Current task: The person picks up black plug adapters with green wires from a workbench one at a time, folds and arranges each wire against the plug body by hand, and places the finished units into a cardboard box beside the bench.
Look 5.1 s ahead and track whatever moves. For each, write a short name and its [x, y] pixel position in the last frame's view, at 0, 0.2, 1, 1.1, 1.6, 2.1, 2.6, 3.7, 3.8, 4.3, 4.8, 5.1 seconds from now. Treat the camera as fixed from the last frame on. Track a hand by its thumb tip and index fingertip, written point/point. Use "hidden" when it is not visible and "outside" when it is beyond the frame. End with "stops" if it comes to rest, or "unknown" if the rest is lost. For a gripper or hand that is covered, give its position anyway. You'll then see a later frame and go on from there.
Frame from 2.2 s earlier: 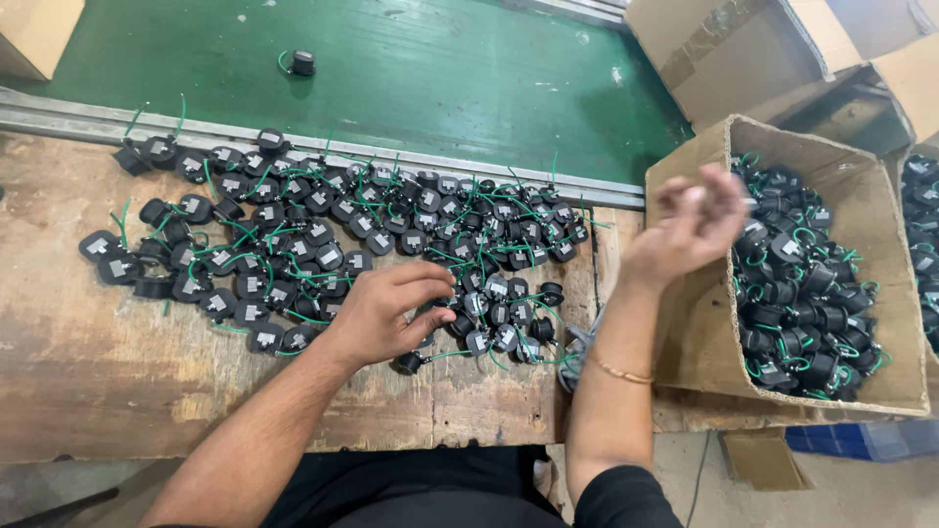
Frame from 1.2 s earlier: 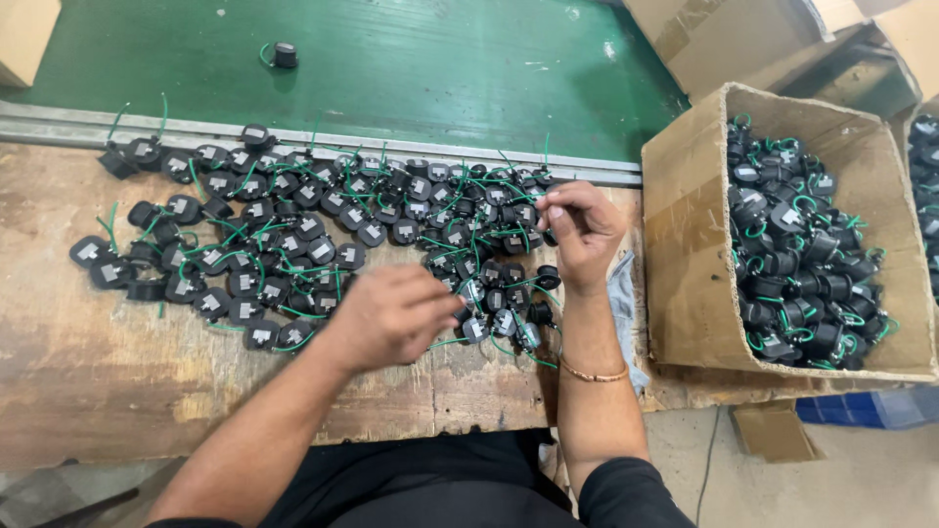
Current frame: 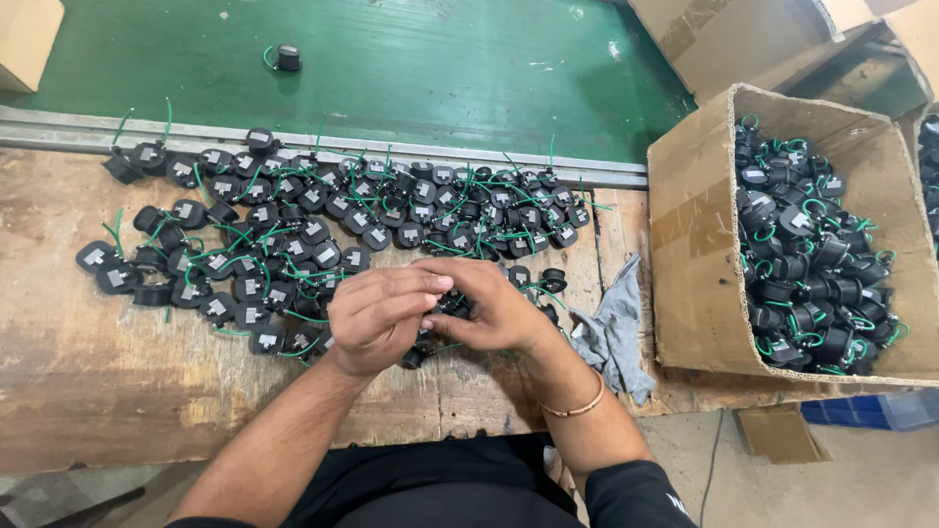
black plug adapter with green wire: [452, 304] [439, 302] [443, 284] [444, 284] [523, 234] [560, 218] [541, 228] hidden hidden hidden [509, 247] hidden
black plug adapter with green wire: hidden hidden hidden hidden hidden hidden [492, 366] [449, 286] [449, 284] [447, 286] [530, 226] [508, 246]
left hand: [431, 290]/[427, 297] [420, 276]/[422, 282] [436, 272]/[426, 263] [437, 274]/[423, 265] [437, 275]/[423, 258] [497, 383]/[521, 351] [483, 358]/[499, 345] [433, 288]/[424, 273] [439, 293]/[428, 278] [437, 291]/[410, 277] [435, 324]/[438, 306] [413, 303]/[432, 297]
right hand: [424, 324]/[415, 264] [428, 335]/[423, 238] [428, 296]/[431, 218] [429, 297]/[428, 220] [489, 229]/[518, 197] [543, 209]/[547, 183] [515, 223]/[519, 200] [437, 308]/[430, 261] [441, 305]/[433, 261] [438, 302]/[428, 265] [508, 226]/[515, 192] [477, 258]/[482, 225]

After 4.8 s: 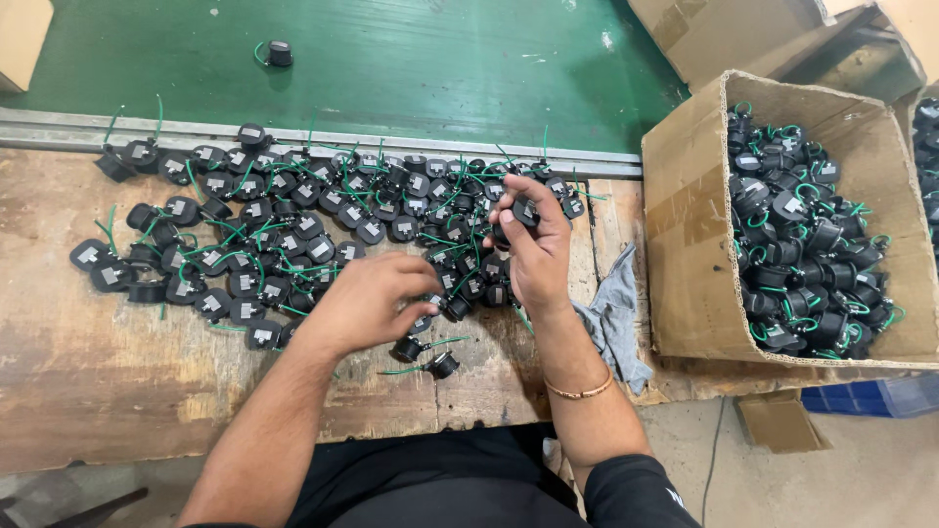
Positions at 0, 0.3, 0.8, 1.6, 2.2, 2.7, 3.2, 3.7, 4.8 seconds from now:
black plug adapter with green wire: [524, 214] [502, 234] hidden hidden [512, 233] [503, 240] hidden hidden hidden
black plug adapter with green wire: [427, 307] [428, 302] [418, 302] [434, 275] [551, 248] [548, 252] [474, 285] [465, 287] [462, 281]
black plug adapter with green wire: [442, 365] [442, 365] [442, 365] [442, 365] [442, 360] [457, 331] [424, 275] [432, 275] [432, 271]
left hand: [432, 312]/[435, 295] [410, 292]/[428, 286] [409, 272]/[411, 265] [428, 291]/[403, 281] [443, 392]/[441, 343] [459, 356]/[450, 319] [425, 283]/[402, 279] [429, 286]/[416, 289] [419, 276]/[415, 259]
right hand: [502, 215]/[508, 181] [471, 246]/[475, 213] [415, 330]/[412, 286] [431, 290]/[427, 259] [505, 242]/[529, 239] [508, 251]/[522, 246] [429, 302]/[424, 251] [423, 311]/[423, 262] [420, 298]/[432, 251]

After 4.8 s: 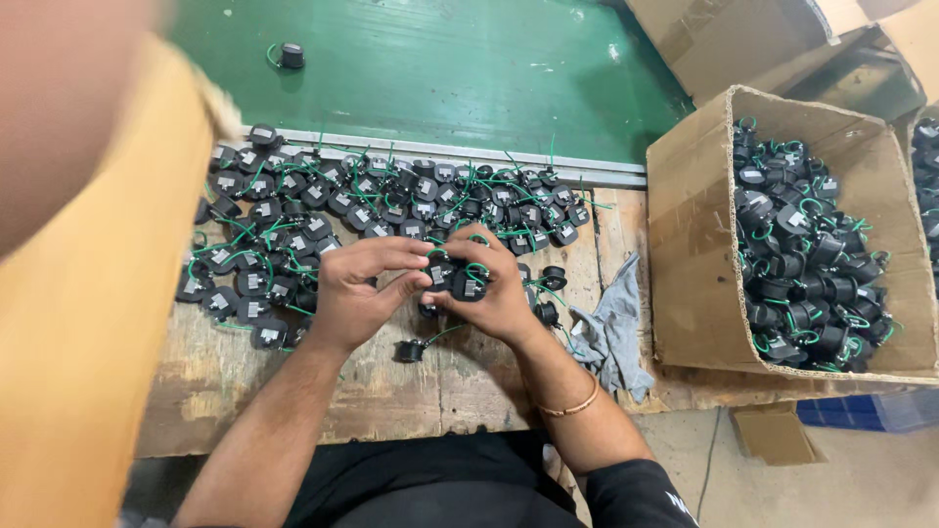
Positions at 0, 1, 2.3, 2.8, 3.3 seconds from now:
black plug adapter with green wire: [468, 285] [543, 237] [489, 270] stops
black plug adapter with green wire: [439, 274] [527, 216] [459, 247] [455, 260] [464, 255]
black plug adapter with green wire: [408, 351] [416, 349] [429, 270] [412, 277] [434, 278]
left hand: [426, 278]/[422, 261] [436, 352]/[433, 328] [416, 270]/[412, 256] [412, 257]/[394, 256] [429, 285]/[401, 263]
right hand: [425, 300]/[439, 255] [535, 233]/[528, 195] [450, 277]/[456, 233] [447, 284]/[449, 241] [458, 282]/[456, 235]

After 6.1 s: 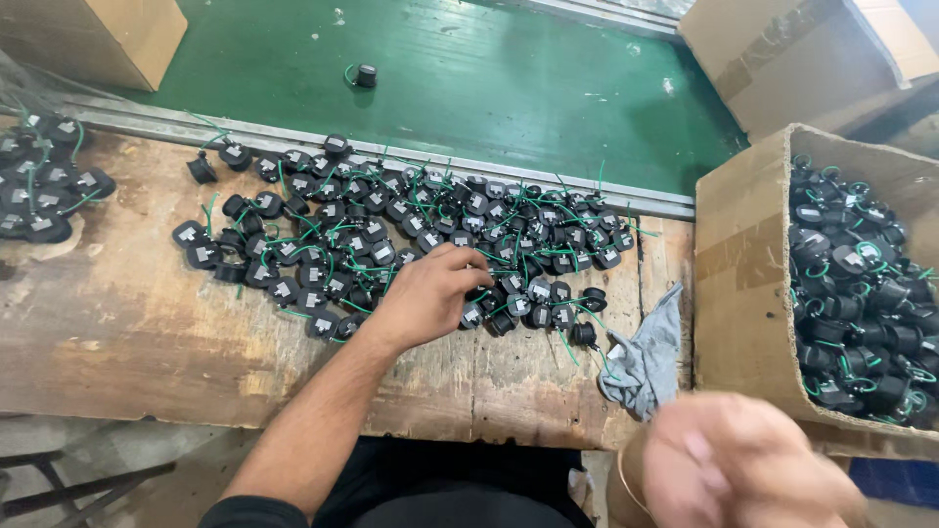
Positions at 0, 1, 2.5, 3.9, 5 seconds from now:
black plug adapter with green wire: [472, 290] [483, 300] [522, 290] [515, 309] [551, 269]
black plug adapter with green wire: hidden hidden [472, 303] [493, 301] [576, 266]
left hand: [457, 291]/[483, 283] [473, 285]/[484, 278] [475, 306]/[474, 293] [465, 302]/[475, 285] [491, 314]/[504, 277]
right hand: outside/[757, 505] [467, 317]/[467, 274] [479, 311]/[523, 276] [475, 317]/[485, 286] [547, 261]/[577, 230]

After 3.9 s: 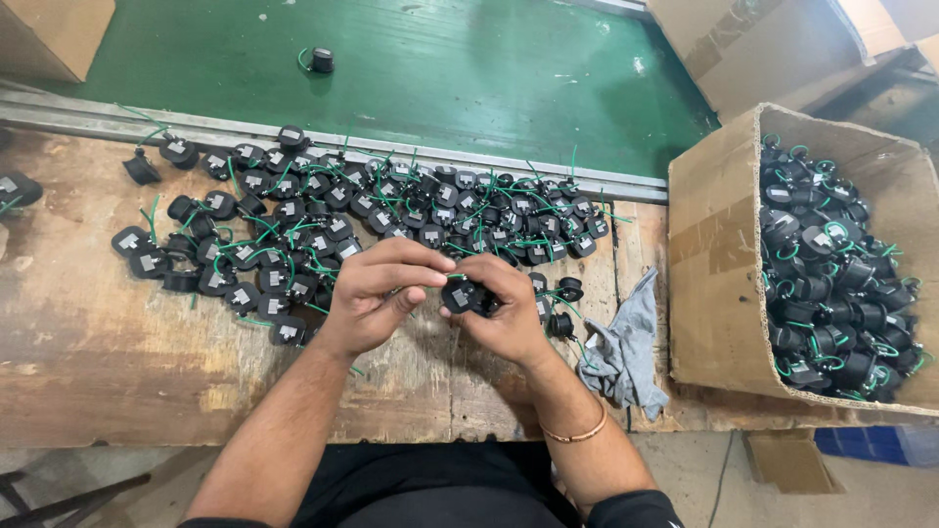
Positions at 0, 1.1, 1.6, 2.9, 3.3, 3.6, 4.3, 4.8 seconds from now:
black plug adapter with green wire: [486, 301] [521, 258] hidden hidden hidden hidden hidden hidden
black plug adapter with green wire: [461, 295] [546, 254] [506, 266] hidden hidden hidden hidden hidden
black plug adapter with green wire: hidden [467, 288] [428, 285] [455, 297] [576, 247] [576, 269] [460, 322] [474, 313]
black plug adapter with green wire: hidden hidden hidden hidden [473, 275] [457, 283] [429, 304] [441, 299]
left hand: [430, 298]/[440, 280] [462, 306]/[473, 268] [417, 266]/[402, 251] [452, 284]/[432, 278] [446, 296]/[476, 276] [445, 306]/[459, 305] [423, 275]/[418, 274] [429, 296]/[437, 278]
right hand: [445, 311]/[453, 278] [517, 249]/[546, 216] [463, 293]/[493, 224] [443, 300]/[449, 273] [539, 243]/[569, 233] [534, 249]/[560, 245] [419, 341]/[418, 288] [432, 324]/[440, 281]

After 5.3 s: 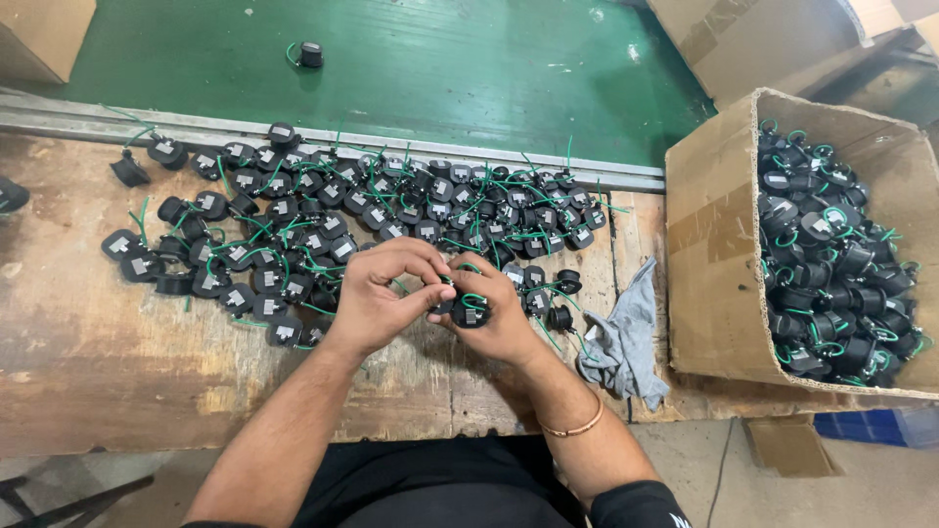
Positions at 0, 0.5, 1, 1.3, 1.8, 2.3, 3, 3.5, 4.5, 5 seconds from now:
black plug adapter with green wire: [469, 311] [474, 311] [548, 272] [659, 282] [907, 184] hidden hidden hidden hidden hidden
black plug adapter with green wire: [442, 301] [444, 295] [518, 251] [650, 248] [908, 146] hidden hidden hidden hidden hidden
pile of black plug adapters: [261, 260] [261, 260] [261, 260] [261, 260] [261, 260] [261, 260] [261, 260] [261, 260] [330, 258] [418, 260]
left hand: [449, 293]/[434, 286] [442, 279]/[435, 269] [437, 261]/[427, 255] [441, 267]/[433, 251] [442, 271]/[432, 242] [440, 267]/[432, 238] [391, 232]/[383, 215] [325, 249]/[320, 246] [360, 348]/[324, 231] [393, 306]/[407, 229]
right hand: [430, 320]/[440, 287] [432, 322]/[440, 278] [505, 269]/[507, 236] [643, 276]/[649, 228] [837, 163]/[905, 139] [813, 161]/[833, 149] [380, 393]/[383, 381] [361, 408]/[360, 398] [368, 407]/[377, 395] [400, 346]/[410, 339]

